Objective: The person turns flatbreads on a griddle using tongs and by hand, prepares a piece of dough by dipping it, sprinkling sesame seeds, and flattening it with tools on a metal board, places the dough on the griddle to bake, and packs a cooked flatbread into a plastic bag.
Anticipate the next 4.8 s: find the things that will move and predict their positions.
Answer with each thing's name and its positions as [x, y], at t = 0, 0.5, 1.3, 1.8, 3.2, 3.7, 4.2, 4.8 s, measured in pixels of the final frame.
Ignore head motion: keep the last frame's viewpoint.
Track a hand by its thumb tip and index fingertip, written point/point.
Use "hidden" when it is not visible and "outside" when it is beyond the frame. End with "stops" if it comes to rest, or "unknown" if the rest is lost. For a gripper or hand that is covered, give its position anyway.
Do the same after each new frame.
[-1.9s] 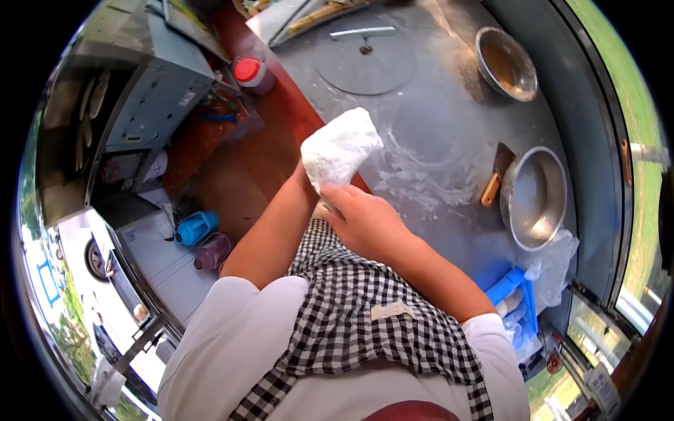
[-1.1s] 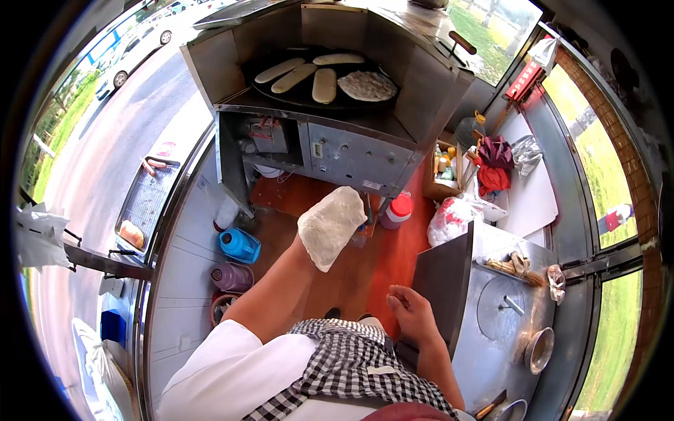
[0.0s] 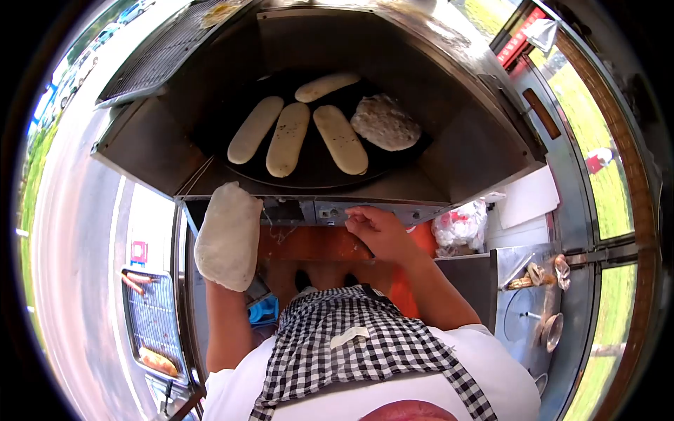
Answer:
round raw dough sheet: [229, 236] [255, 197] [321, 201] [283, 190] [214, 210] [224, 211] [237, 218] [224, 226]
metal tongs: [516, 270] [516, 270] [516, 267] [521, 287] [375, 203] [349, 206] [338, 196] [322, 182]
left hand: [249, 220]/[257, 195] [279, 186]/[288, 173] [340, 190]/[340, 173] [301, 177]/[302, 157] [198, 200]/[209, 179] [242, 195]/[236, 174] [227, 199]/[237, 179] [241, 210]/[234, 189]
right hand: [350, 225]/[349, 214] [426, 236]/[426, 228] [506, 278]/[516, 293] [505, 291]/[500, 295] [382, 251]/[377, 252] [372, 244]/[365, 248] [368, 231]/[369, 240] [344, 211]/[339, 221]

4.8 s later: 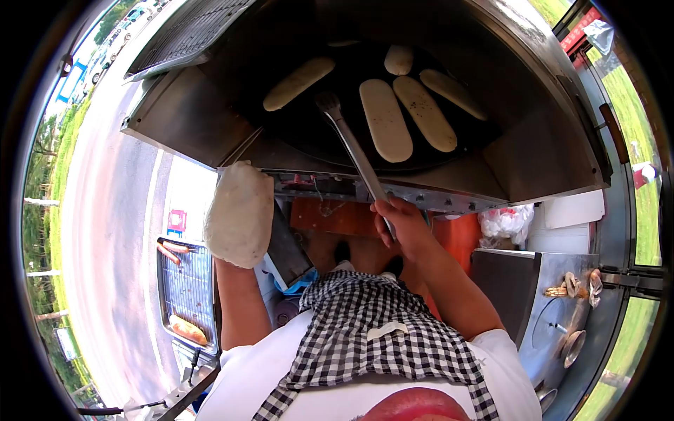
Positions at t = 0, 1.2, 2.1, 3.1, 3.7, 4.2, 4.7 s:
round raw dough sheet: [240, 214] [232, 210] [239, 210] [242, 213] [247, 205] [255, 200] [272, 197]
metal tongs: [359, 160] [332, 130] [396, 154] [382, 151] [378, 134] [385, 114] [387, 118]
long oval flatbread: [299, 83] [311, 92] [358, 115] [353, 108] [358, 89] [387, 71] [396, 66]
left hand: [259, 196]/[253, 172] [251, 195]/[250, 174] [254, 196]/[247, 174] [261, 196]/[255, 174] [270, 186]/[263, 162] [277, 179]/[280, 156] [298, 184]/[300, 163]
right hand: [378, 202]/[372, 212] [345, 160]/[345, 171] [424, 187]/[419, 197] [400, 186]/[393, 197] [387, 164]/[380, 176] [380, 135]/[370, 145] [383, 139]/[378, 149]

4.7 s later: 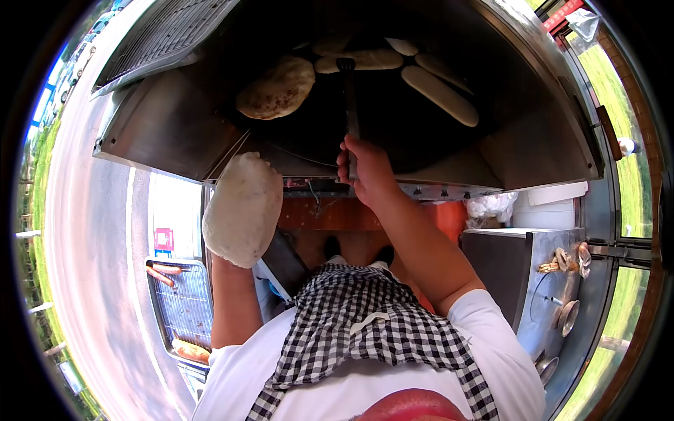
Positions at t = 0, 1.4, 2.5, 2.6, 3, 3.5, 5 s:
round raw dough sheet: [243, 208] [346, 119] [356, 118] [358, 118] [353, 113] [354, 112] [376, 98]
metal tongs: [351, 116] [440, 169] [424, 173] [423, 174] [422, 173] [417, 172] [442, 182]
long oval flatbread: [359, 61] [322, 66] stops
left hand: [268, 192]/[267, 172] [365, 123]/[371, 105] [349, 117]/[334, 88] [350, 108]/[334, 79] [375, 177]/[377, 137] [351, 143]/[333, 107] [410, 111]/[411, 91]
right hand: [348, 137]/[344, 148] [435, 233]/[428, 220] [415, 238]/[410, 233] [415, 238]/[409, 234] [414, 237]/[408, 232] [412, 237]/[402, 233] [425, 261]/[421, 248]

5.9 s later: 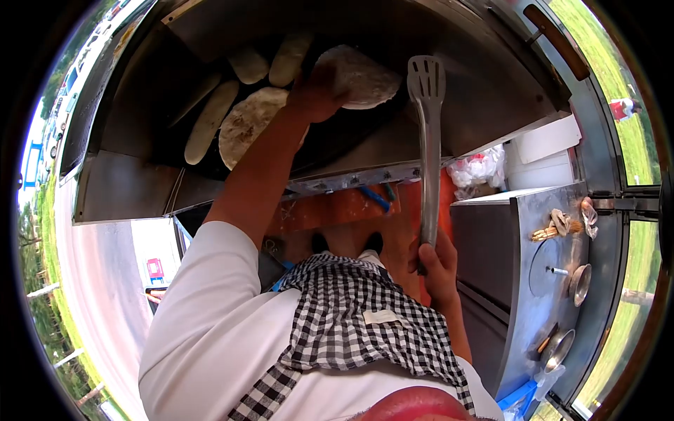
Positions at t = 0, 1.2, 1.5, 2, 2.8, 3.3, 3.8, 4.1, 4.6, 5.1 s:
round raw dough sheet: [358, 78] [337, 56] [337, 56] [337, 56] [337, 56] [337, 56] [337, 56] [337, 56] [337, 56] hidden
metal tongs: [431, 160] [415, 165] [395, 177] [370, 171] [386, 181] [371, 190] [350, 178] [336, 174] [289, 152] [246, 111]
round browned flatbread: [253, 124] [253, 124] [253, 124] [254, 134] [270, 127] [230, 147] stops
left hand: [348, 92]/[333, 65] [341, 106]/[337, 76] [252, 160]/[240, 137] [240, 188]/[225, 168] [239, 184]/[225, 163] [218, 199]/[202, 181] [204, 216]/[191, 203] [200, 222]/[187, 209] [198, 232]/[184, 220] [191, 261]/[176, 251]
right hand: [423, 245]/[416, 235] [418, 241]/[410, 234] [418, 234]/[414, 235] [401, 220]/[392, 223] [410, 233]/[403, 238] [410, 249]/[405, 251] [394, 234]/[387, 235] [385, 232]/[379, 234] [337, 200]/[336, 205] [273, 119]/[282, 132]

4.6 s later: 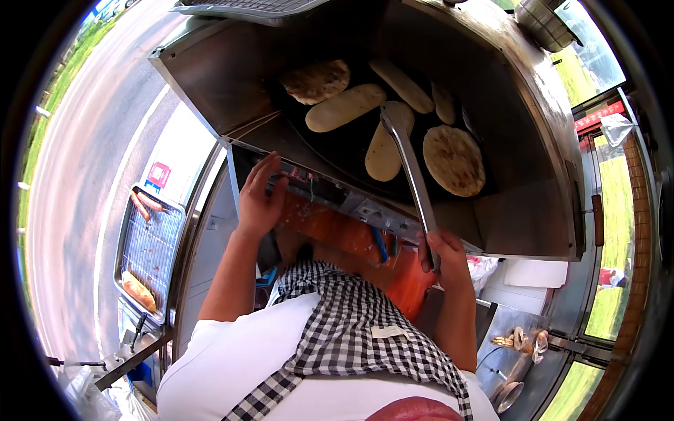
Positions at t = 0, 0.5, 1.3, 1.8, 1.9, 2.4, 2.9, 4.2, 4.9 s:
metal tongs: [415, 179] [398, 125] [398, 149] [422, 178] [433, 182] [548, 161] [498, 14] [472, 190] [466, 259]
golden crisp flatbread: [316, 81] [316, 81] [328, 94] [352, 103] [362, 102] [471, 13] outside outside outside
left hand: [282, 179]/[277, 159] [248, 199]/[241, 179] [255, 201]/[248, 180] [284, 195]/[279, 173] [285, 197]/[280, 175] [289, 196]/[284, 173] [260, 204]/[251, 184] [301, 197]/[298, 175] [379, 201]/[386, 176]
right hand: [431, 233]/[420, 237] [416, 147]/[412, 160] [427, 191]/[420, 200] [446, 234]/[435, 239] [457, 243]/[445, 248] [546, 264]/[525, 256] [531, 84]/[509, 94] [479, 258]/[463, 252] [468, 307]/[456, 306]

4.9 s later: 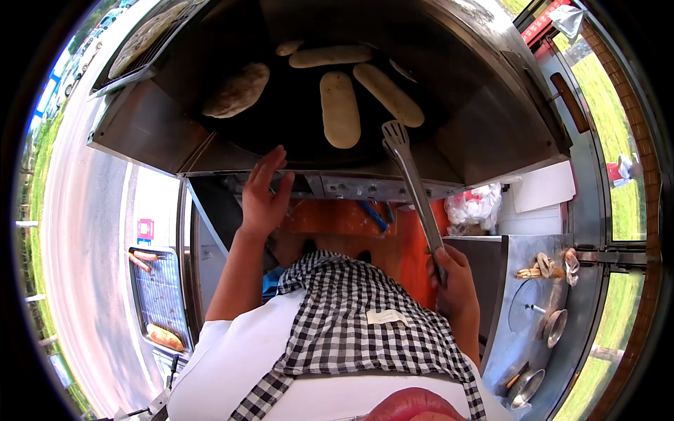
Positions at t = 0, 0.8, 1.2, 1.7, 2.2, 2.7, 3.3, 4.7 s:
metal tongs: [417, 198] [413, 183] [402, 177] [373, 168] [335, 130] [306, 97] [299, 92] [386, 183]
round lightly browned flatbread: [237, 91] [237, 91] [237, 91] [237, 91] [237, 91] [237, 91] [237, 91] [340, 110]
left hand: [289, 175]/[282, 151] [250, 188]/[240, 168] [239, 177]/[230, 160] [229, 175]/[220, 158] [217, 188]/[207, 173] [210, 205]/[201, 189] [211, 205]/[201, 189] [255, 170]/[249, 148]
right hand: [439, 250]/[426, 252] [440, 238]/[428, 242] [431, 234]/[417, 238] [404, 222]/[392, 227] [361, 169]/[353, 182] [324, 119]/[322, 134] [316, 112]/[315, 127] [406, 227]/[395, 233]

